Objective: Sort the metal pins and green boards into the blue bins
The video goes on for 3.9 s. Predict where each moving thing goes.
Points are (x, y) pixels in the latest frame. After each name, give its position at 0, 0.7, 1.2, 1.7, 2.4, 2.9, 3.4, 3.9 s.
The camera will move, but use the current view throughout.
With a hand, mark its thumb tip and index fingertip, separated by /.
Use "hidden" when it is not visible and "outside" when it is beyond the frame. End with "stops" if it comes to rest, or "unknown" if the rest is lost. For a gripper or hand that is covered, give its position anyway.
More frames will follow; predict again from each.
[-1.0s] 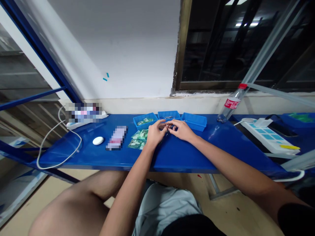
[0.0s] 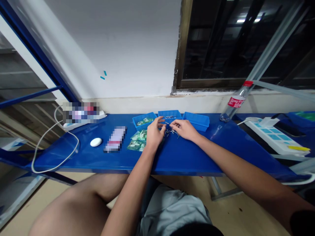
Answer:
small metal pin: hidden hidden hidden (169, 125) (169, 125) (170, 124) (177, 118) (177, 117)
right hand: (170, 125)/(170, 127) (166, 137)/(163, 133) (168, 134)/(166, 134) (171, 126)/(168, 125) (171, 126)/(169, 124) (172, 125)/(171, 126) (176, 117)/(176, 121) (176, 117)/(178, 124)

